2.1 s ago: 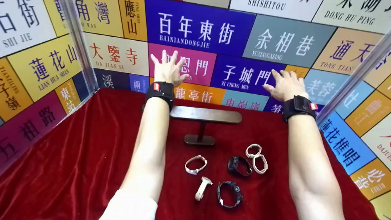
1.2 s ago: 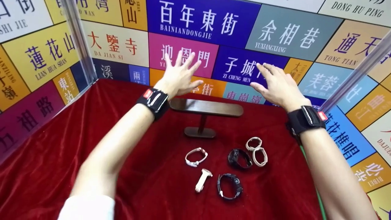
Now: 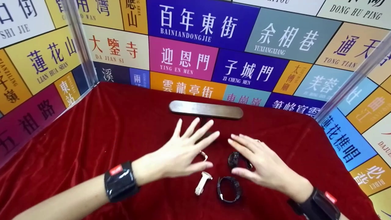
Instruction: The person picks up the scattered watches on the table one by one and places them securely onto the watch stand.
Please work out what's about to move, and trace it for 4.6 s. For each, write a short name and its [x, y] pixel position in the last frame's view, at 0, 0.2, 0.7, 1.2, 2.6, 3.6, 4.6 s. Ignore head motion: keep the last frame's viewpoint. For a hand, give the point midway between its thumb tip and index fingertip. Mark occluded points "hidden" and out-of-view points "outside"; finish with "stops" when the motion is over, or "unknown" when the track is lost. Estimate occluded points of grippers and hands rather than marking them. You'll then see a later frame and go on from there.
black sports watch with gray dial: [230, 189] [230, 189] [230, 189] [229, 189] [223, 147] [165, 105] [177, 106]
left hand: [219, 143] [218, 159] [216, 188] [216, 187] [227, 140] [169, 103] [183, 106]
right hand: [234, 152] [234, 164] [233, 188] [233, 181] [224, 142] [242, 110] [234, 110]

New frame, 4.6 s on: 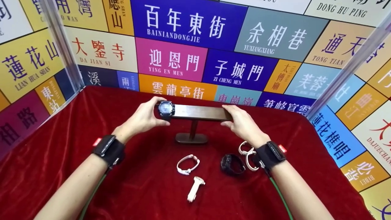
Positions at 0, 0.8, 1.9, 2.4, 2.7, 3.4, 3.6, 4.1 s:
black sports watch with gray dial: [166, 109] [185, 111] [192, 113] stops
black sports watch with dark dial: [232, 165] [232, 165] [232, 165] [232, 165] [232, 165] [232, 159] [232, 152] [241, 147]
left hand: [172, 109] [189, 112] [199, 108] [194, 139] [201, 159] [208, 165] [210, 159] [218, 152]
right hand: [225, 112] [225, 112] [227, 112] [237, 142] [230, 158] [232, 156] [234, 150] [244, 145]

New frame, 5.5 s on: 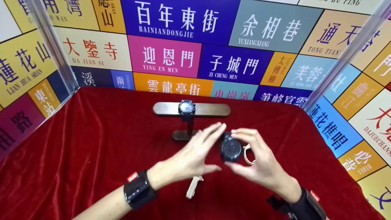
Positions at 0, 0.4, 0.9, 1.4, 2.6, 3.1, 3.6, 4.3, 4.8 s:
black sports watch with dark dial: [231, 148] [239, 118] [239, 106] [230, 107] [202, 108] stops
left hand: [225, 141] [182, 108] [171, 105] [171, 105] [171, 106] [171, 106] [172, 108] [199, 154] [203, 159]
right hand: [233, 144] [241, 116] [241, 104] [232, 106] [204, 107] [204, 108] [232, 105] [250, 145] [253, 149]

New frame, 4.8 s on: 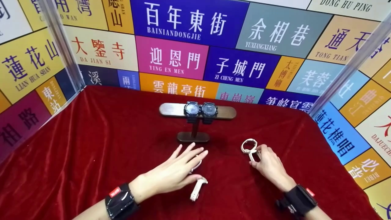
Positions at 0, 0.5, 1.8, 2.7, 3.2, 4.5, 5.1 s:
cream watch with angular case: [255, 156] [252, 154] [214, 154] [150, 99] [160, 107] [175, 110] [180, 110]
left hand: [208, 161] [213, 153] [223, 150] [159, 98] [167, 104] [183, 107] [188, 107]
right hand: [258, 154] [254, 151] [224, 155] [236, 111] [230, 110] stops

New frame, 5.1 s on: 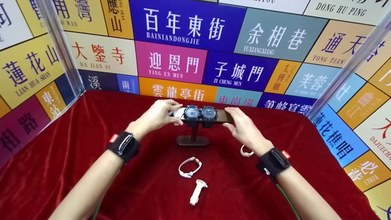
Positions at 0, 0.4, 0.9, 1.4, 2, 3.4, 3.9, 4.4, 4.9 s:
cream watch with round white dial: [197, 192] [197, 192] [197, 192] [197, 192] [196, 197] [210, 155] [207, 153] [207, 168] [213, 148]
left hand: [187, 111] [187, 110] [206, 131] [211, 199] [207, 199] [219, 153] [211, 142] [212, 151] [208, 145]
right hand: [228, 113] [227, 114] [222, 125] [205, 189] [199, 192] [226, 144] [225, 147] [217, 168] [223, 148]

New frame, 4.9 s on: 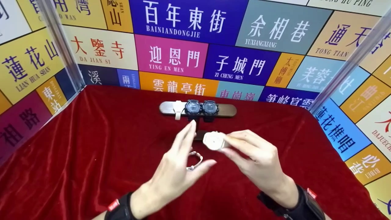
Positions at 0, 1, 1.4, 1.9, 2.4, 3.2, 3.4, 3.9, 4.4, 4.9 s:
cream watch with round white dial: [214, 141] [203, 134] [183, 140] [147, 111] [159, 106] [166, 107] stops
left hand: [209, 138] [210, 130] [193, 138] [157, 115] [170, 104] [175, 105] [174, 105] [175, 104] [185, 109] [195, 164]
right hand: [224, 141] [210, 137] [211, 133] [236, 110] [233, 109] [233, 108] [233, 109] [233, 109] [233, 109] [234, 114]

